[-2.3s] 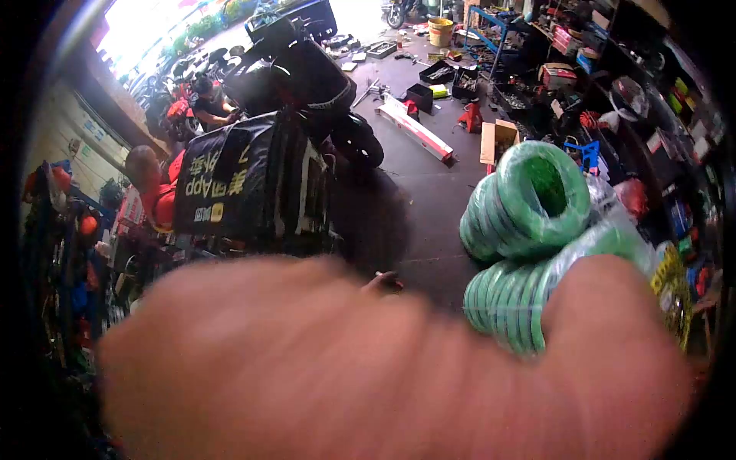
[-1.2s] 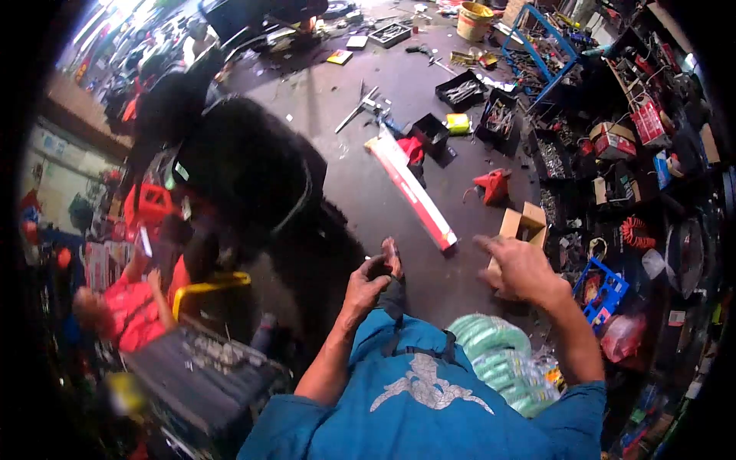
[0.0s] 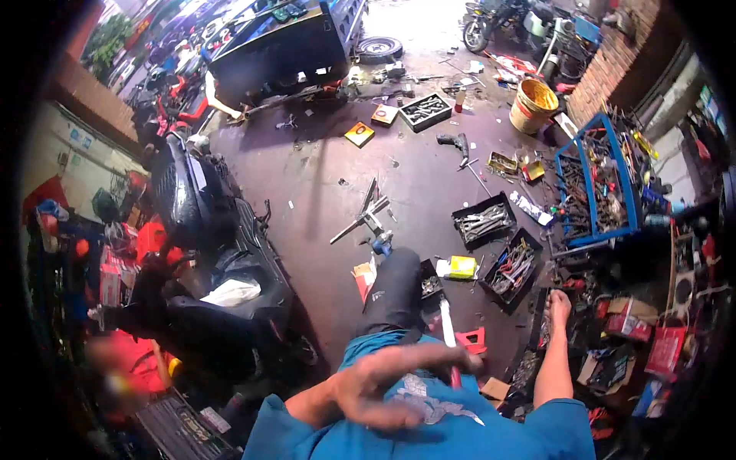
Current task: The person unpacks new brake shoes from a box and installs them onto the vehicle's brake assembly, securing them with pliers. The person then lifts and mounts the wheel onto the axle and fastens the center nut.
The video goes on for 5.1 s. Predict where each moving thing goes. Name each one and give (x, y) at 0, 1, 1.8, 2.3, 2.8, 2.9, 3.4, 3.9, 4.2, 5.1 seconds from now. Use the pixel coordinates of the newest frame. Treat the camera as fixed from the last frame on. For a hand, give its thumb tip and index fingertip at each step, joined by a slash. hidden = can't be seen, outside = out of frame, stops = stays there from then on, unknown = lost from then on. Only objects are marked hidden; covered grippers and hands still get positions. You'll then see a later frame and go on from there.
white cigarette: (449, 333) outside hidden hidden hidden hidden outside outside outside outside
left hand: (420, 410)/(460, 348) outside outside outside outside outside outside outside (364, 3)/(361, 8) (395, 11)/(397, 18)
right hand: (550, 293)/(547, 294) (498, 197)/(499, 202) (467, 57)/(468, 59) (471, 71)/(471, 73) (457, 12)/(457, 12) outside outside outside outside outside

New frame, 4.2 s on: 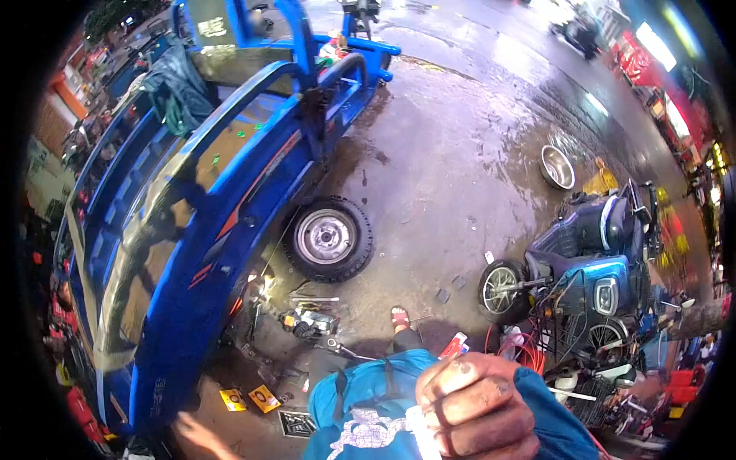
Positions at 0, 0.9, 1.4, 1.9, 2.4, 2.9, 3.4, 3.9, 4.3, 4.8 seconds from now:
yellow brake shoe box: (265, 399) (265, 399) (265, 399) (265, 399) (265, 399) (265, 399) (265, 399) (265, 399) (261, 397) (252, 385)
white cigarette: (423, 435) (433, 234) (461, 135) (473, 70) (386, 148) (294, 245) (246, 354) hidden hidden hidden
left hand: (181, 414)/(179, 416) (270, 395)/(275, 398) (268, 370)/(266, 371) (296, 339)/(295, 347) (308, 364)/(312, 372) (346, 407)/(355, 413) (301, 379)/(303, 386) (281, 382)/(281, 388) (262, 388)/(263, 399) (257, 380)/(255, 390)
right hand: outside (430, 310)/(475, 257) (481, 170)/(513, 144) (486, 70)/(479, 68) (494, 131)/(492, 130) (306, 245)/(299, 238) (245, 350)/(247, 348) (285, 315)/(279, 313) (308, 282)/(304, 281) (308, 291)/(306, 288)

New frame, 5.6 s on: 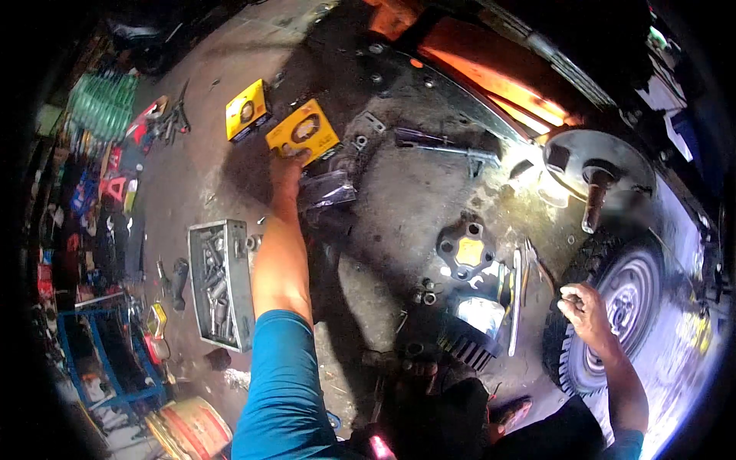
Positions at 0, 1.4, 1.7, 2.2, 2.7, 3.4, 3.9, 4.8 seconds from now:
yellow brake shoe box: (302, 133) (399, 193) (511, 248) (547, 309) (571, 318) (483, 317) (580, 382) (614, 429)
left hand: (306, 151)/(293, 143) (354, 216)/(355, 194) (434, 224)/(442, 200) (383, 210)/(406, 179) (477, 214)/(474, 200) (386, 223)/(393, 201) (440, 271)/(419, 223) (446, 316)/(429, 253)
right hand: (561, 303)/(564, 290) (463, 212)/(460, 180) (545, 252)/(537, 224) (575, 276)/(564, 251) (608, 269)/(597, 246) (525, 288)/(540, 257) (522, 303)/(525, 270) (573, 297)/(562, 257)

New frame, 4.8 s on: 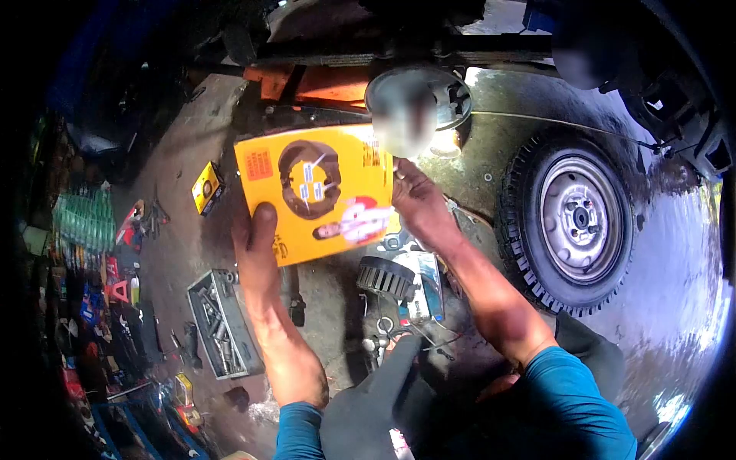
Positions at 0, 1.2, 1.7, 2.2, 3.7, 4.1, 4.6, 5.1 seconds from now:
yellow brake shoe box: (316, 191) (274, 225) (220, 227) (306, 409) outside outside hidden hidden
curved brake shoe: hidden hidden (371, 125) (365, 131) (229, 298) (226, 391) (284, 229) (404, 108)
curved brake shoe: hidden hidden (364, 230) (370, 231) (233, 350) (277, 307) (396, 216) (362, 207)
left hand: (266, 206)/(262, 188) (233, 250)/(224, 222) (175, 275)/(166, 253) (273, 412)/(262, 403) (176, 290)/(186, 291) (252, 332)/(236, 313) (348, 166)/(334, 134) (353, 126)/(341, 110)
right hand: (381, 180)/(375, 164) (370, 177)/(365, 166) (415, 137)/(402, 156) (412, 138)/(402, 162) (272, 319)/(284, 336) (272, 357)/(241, 284) (360, 183)/(364, 133) (431, 174)/(425, 159)

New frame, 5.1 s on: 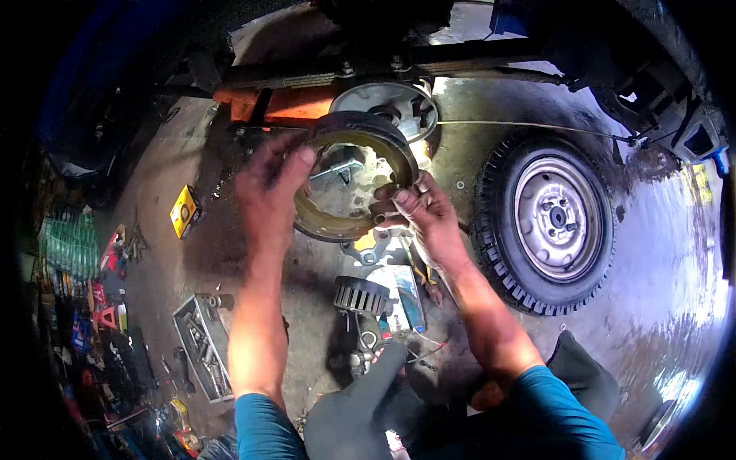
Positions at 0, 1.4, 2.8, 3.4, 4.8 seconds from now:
curved brake shoe: (362, 130) (379, 97) (374, 103) stops
curved brake shoe: (331, 229) (348, 183) (386, 176) (394, 169) (403, 151)
left hand: (312, 153)/(301, 136) (339, 117)/(335, 115) (367, 151)/(364, 158) (371, 147)/(371, 145) (382, 134)/(372, 124)
right hand: (395, 193)/(390, 177) (420, 123)/(426, 121) (408, 153)/(416, 147) (411, 144)/(421, 140) (417, 138)/(427, 113)

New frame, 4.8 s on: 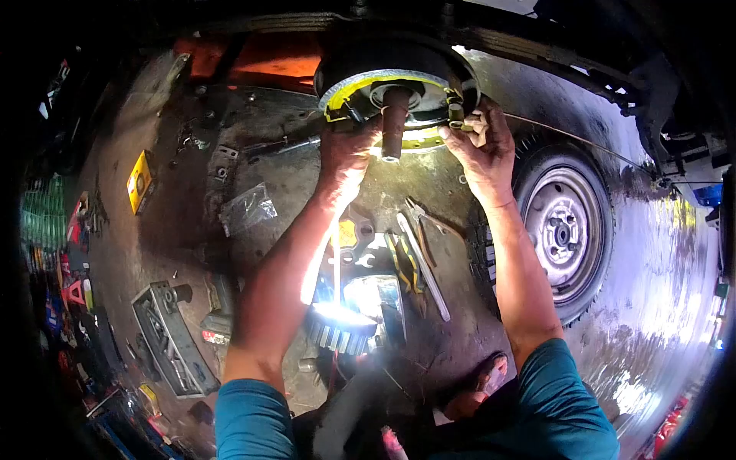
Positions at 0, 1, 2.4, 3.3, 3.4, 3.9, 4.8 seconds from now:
curved brake shoe: (414, 140) (408, 127) (413, 131) (400, 130) stops
orange air hose: (337, 259) (318, 238) (280, 157) (186, 279) stops
orange-handled pliers: (428, 225) (428, 225) (428, 225) (428, 225) (428, 225) (428, 225) (434, 255)
left hand: (392, 116)/(377, 97) (355, 220)/(341, 198) (279, 70)/(290, 66) (292, 276)/(291, 273) (289, 283)/(288, 280) (278, 298)/(276, 293) (297, 295)/(296, 292)
right hand: (442, 130)/(462, 98) (443, 180)/(462, 157) (422, 144)/(450, 106) (442, 228)/(446, 220) (443, 222)/(447, 213) (471, 286)/(470, 275) (450, 263)/(453, 258)

